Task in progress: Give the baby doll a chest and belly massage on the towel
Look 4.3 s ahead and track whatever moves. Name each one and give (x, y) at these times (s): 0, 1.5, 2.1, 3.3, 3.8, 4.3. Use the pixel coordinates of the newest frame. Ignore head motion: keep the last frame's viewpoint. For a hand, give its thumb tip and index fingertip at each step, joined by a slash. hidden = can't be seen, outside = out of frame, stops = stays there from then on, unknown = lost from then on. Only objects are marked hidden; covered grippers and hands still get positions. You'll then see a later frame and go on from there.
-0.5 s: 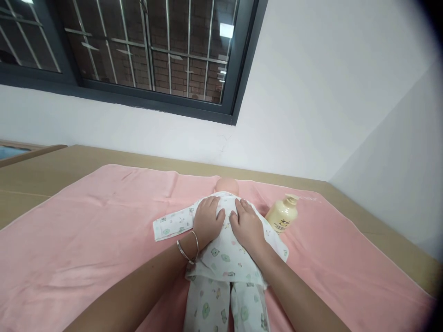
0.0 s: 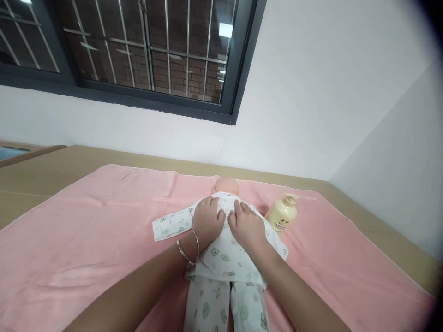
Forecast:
left hand: (219, 210)/(221, 201) (224, 210)/(231, 206) (223, 210)/(225, 199) stops

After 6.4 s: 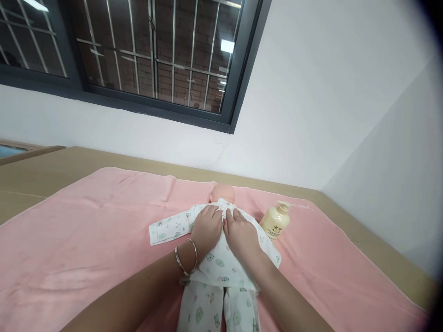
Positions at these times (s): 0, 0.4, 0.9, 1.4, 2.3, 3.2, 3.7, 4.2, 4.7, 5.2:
left hand: (220, 216)/(224, 214) (219, 216)/(222, 205) (220, 216)/(224, 215) (218, 216)/(221, 206) (218, 216)/(221, 206) unknown

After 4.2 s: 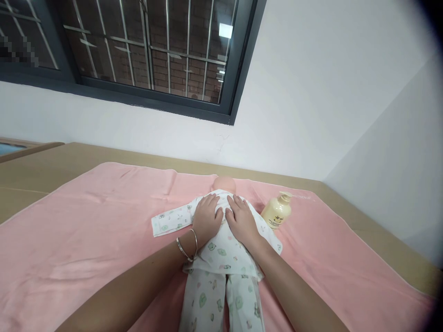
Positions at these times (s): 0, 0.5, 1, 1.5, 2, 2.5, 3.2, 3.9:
left hand: (218, 208)/(221, 198) (218, 207)/(221, 198) (218, 208)/(221, 198) (221, 207)/(222, 196) (221, 207)/(226, 203) (218, 206)/(224, 208) (219, 207)/(223, 208) (218, 208)/(220, 195)

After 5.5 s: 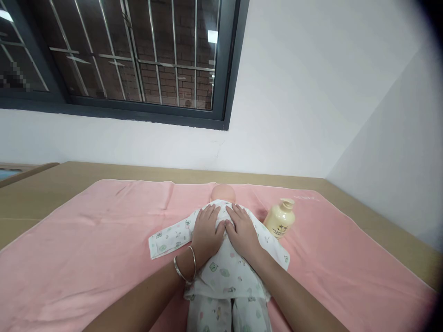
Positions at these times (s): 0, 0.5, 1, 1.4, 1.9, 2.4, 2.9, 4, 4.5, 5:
left hand: (221, 220)/(222, 208) (220, 220)/(221, 208) (221, 220)/(222, 208) (220, 220)/(221, 208) (220, 220)/(223, 208) (220, 220)/(222, 213) (224, 221)/(230, 213) (222, 221)/(227, 213) (222, 221)/(225, 209) (222, 222)/(228, 209)

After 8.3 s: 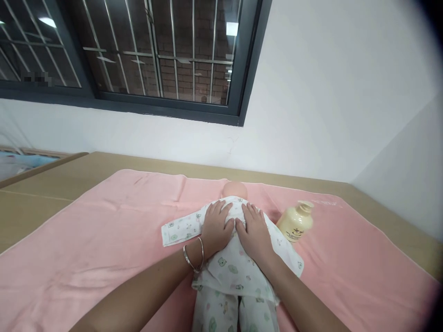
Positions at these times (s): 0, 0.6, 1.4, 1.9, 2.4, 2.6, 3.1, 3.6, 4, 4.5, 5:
right hand: (240, 219)/(242, 205) (239, 218)/(241, 204) (239, 218)/(241, 204) (239, 218)/(241, 204) (238, 220)/(240, 206) (238, 219)/(240, 206) (238, 219)/(239, 207) (240, 220)/(238, 209) (241, 219)/(238, 209) (242, 220)/(235, 212) (239, 218)/(237, 203)

